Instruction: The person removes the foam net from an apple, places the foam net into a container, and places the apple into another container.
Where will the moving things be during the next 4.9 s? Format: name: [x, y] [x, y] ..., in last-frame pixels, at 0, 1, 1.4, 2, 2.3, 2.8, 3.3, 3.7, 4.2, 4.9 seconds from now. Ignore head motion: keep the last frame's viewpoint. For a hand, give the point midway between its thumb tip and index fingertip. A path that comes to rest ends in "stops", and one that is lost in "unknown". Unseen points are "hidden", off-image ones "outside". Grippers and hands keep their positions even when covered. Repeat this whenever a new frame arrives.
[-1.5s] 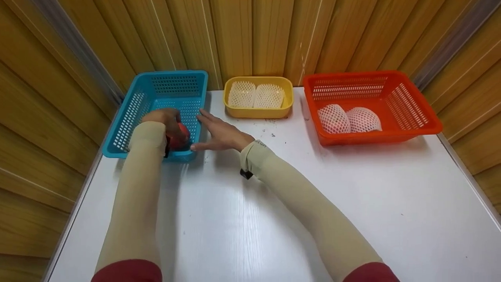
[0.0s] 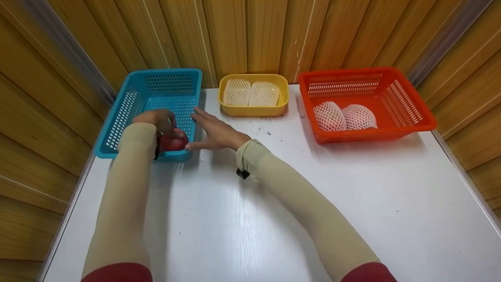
left hand: [183, 135] [187, 100] [202, 94] [226, 95] [235, 98] [250, 104] [268, 109] [291, 115] [315, 121] [326, 125]
right hand: [192, 132] [233, 104] [254, 95] [280, 89] [292, 87] [311, 86] [330, 91] [341, 96] [344, 103] [346, 109]

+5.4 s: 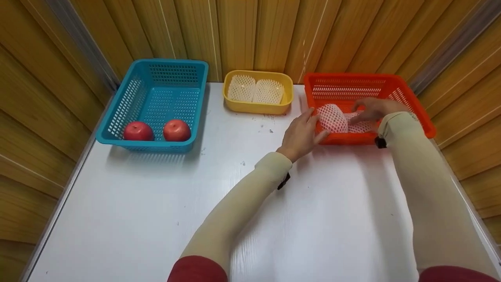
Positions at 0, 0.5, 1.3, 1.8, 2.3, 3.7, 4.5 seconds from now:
red apple with yellowish top: [359, 123] [359, 123] [359, 123] [363, 121] [367, 117] [372, 104] [370, 103]
white foam net: [359, 123] [359, 123] [359, 123] [362, 121] [366, 117] [370, 104] [368, 103]
left hand: [329, 127] [329, 127] [329, 126] [329, 127] [329, 127] [323, 128] [315, 128]
right hand: [354, 120] [361, 121] [361, 120] [361, 115] [362, 112] [371, 101] [372, 101]

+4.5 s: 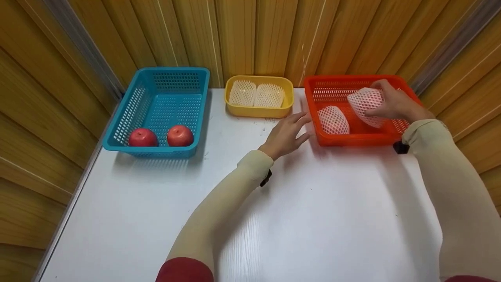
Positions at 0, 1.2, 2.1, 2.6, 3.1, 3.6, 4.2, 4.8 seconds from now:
red apple with yellowish top: [369, 104] [363, 100] [337, 96] [321, 97] [303, 101] [288, 107] [272, 115] [260, 123]
white foam net: [367, 104] [361, 100] [334, 96] [318, 97] [300, 102] [284, 107] [268, 115] [257, 124]
left hand: [316, 130] [275, 125] [251, 125] [246, 125] [240, 128] [238, 128] [235, 129] [233, 130]
right hand: [371, 102] [366, 99] [341, 97] [325, 100] [306, 104] [290, 110] [274, 118] [262, 125]

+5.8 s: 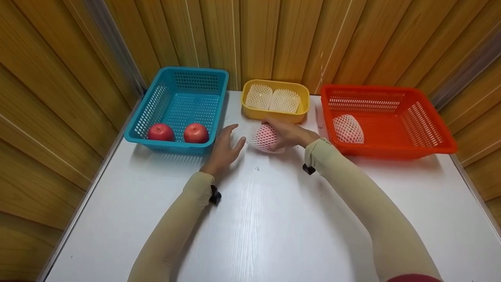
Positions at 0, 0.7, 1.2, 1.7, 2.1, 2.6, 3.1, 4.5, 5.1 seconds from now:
white foam net: [264, 138] [264, 137] [261, 136] [261, 136] [263, 135] [266, 136] [269, 136] [278, 137] [277, 137]
left hand: [246, 134] [245, 133] [243, 134] [245, 135] [245, 138] [249, 137] [257, 135] [272, 136] [269, 137]
right hand: [269, 138] [267, 138] [267, 137] [268, 135] [269, 131] [280, 126] [285, 126] [293, 141] [293, 140]

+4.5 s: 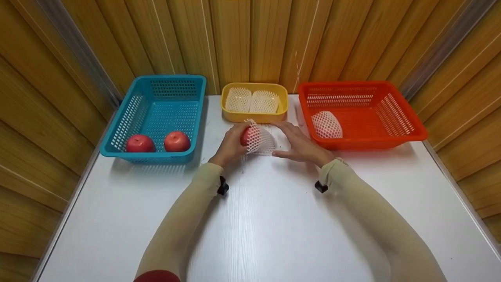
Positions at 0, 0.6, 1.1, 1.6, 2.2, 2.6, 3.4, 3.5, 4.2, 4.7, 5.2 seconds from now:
red apple with yellowish top: [251, 137] [250, 137] [249, 137] [248, 139] [244, 140] [239, 142] [232, 143] [231, 143] [228, 148] stops
white foam net: [260, 139] [259, 139] [259, 139] [257, 139] [255, 140] [250, 142] [246, 141] [246, 141] [247, 134] [251, 120] [254, 102]
left hand: [254, 137] [252, 138] [251, 139] [251, 140] [248, 143] [244, 143] [239, 144] [238, 144] [236, 148] stops

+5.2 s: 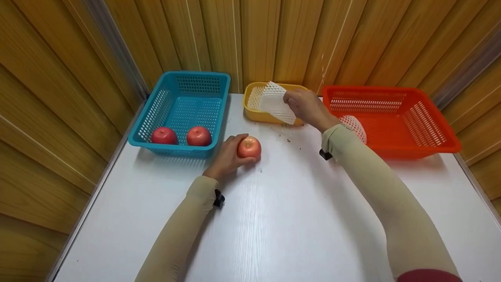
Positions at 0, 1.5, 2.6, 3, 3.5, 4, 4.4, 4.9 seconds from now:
white foam net: [277, 103] [285, 95] [288, 97] stops
right hand: [288, 106] [293, 98] [287, 107] [283, 112] [282, 114] [281, 113] [274, 112] [268, 115]

